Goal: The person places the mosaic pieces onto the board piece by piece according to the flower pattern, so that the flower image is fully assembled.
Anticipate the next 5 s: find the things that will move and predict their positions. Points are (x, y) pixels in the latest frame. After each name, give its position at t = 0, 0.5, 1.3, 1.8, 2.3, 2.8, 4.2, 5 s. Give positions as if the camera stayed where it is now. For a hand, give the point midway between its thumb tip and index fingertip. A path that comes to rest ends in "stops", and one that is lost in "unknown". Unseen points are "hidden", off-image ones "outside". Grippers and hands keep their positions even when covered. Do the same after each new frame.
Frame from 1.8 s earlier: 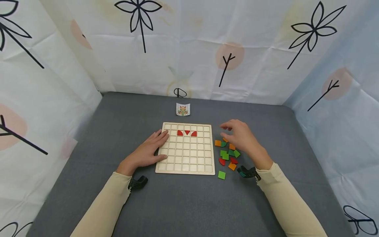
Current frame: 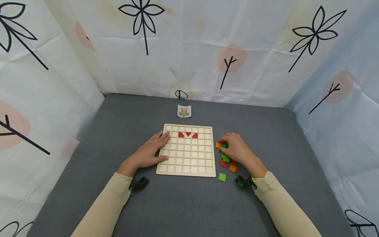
orange square mosaic tile: (219, 145) (218, 145) (216, 140) (211, 139) (204, 136) (196, 136) (182, 139) (180, 140)
right hand: (218, 147) (218, 147) (216, 143) (211, 141) (204, 139) (195, 139) (180, 141) (180, 141)

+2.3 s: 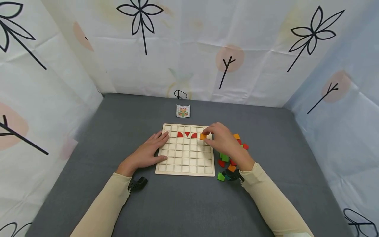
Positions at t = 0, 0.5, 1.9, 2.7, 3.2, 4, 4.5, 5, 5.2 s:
orange square mosaic tile: (203, 136) (195, 136) (181, 139) stops
right hand: (203, 139) (194, 139) (179, 141) (179, 141) (179, 142) (189, 139) (203, 135) (212, 134) (216, 134)

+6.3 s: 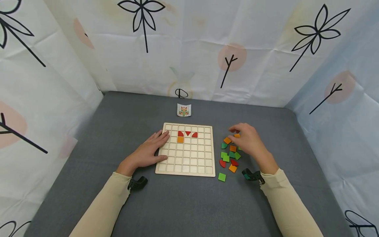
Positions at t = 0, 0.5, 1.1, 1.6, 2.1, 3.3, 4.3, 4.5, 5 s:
orange square mosaic tile: (227, 140) (227, 140) (227, 140) (225, 139) (224, 139) (223, 137) (217, 136) (216, 136) (212, 136)
right hand: (228, 135) (229, 138) (228, 141) (225, 141) (223, 140) (222, 140) (216, 139) (214, 139) (211, 139)

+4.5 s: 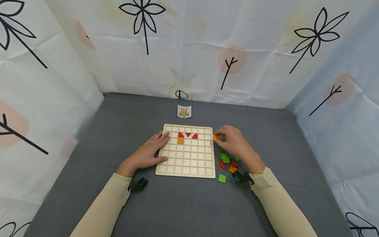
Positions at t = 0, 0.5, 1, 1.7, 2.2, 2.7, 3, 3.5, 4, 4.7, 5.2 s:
orange square mosaic tile: (216, 137) (212, 137) (207, 137) (200, 137) (195, 139) (192, 139) (190, 140) stops
right hand: (214, 141) (211, 140) (206, 139) (199, 139) (194, 140) (190, 141) (188, 141) stops

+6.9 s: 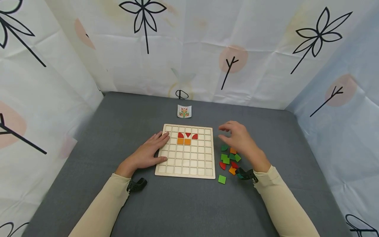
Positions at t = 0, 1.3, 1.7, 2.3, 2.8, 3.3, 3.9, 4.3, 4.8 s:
orange square mosaic tile: (234, 141) (234, 141) (234, 141) (233, 141) (233, 141) (233, 141) (231, 139) (230, 138) (227, 136)
right hand: (219, 135) (235, 135) (235, 138) (234, 141) (233, 142) (232, 143) (231, 141) (229, 140) (226, 139)

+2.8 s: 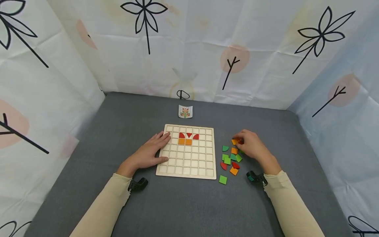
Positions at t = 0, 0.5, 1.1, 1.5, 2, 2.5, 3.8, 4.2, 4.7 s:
orange square mosaic tile: (235, 142) (234, 141) (232, 139) (231, 138) (228, 137) (224, 137) (213, 137) (210, 138) (205, 137)
right hand: (234, 143) (233, 143) (232, 141) (230, 141) (227, 139) (224, 140) (212, 139) (209, 140) (205, 140)

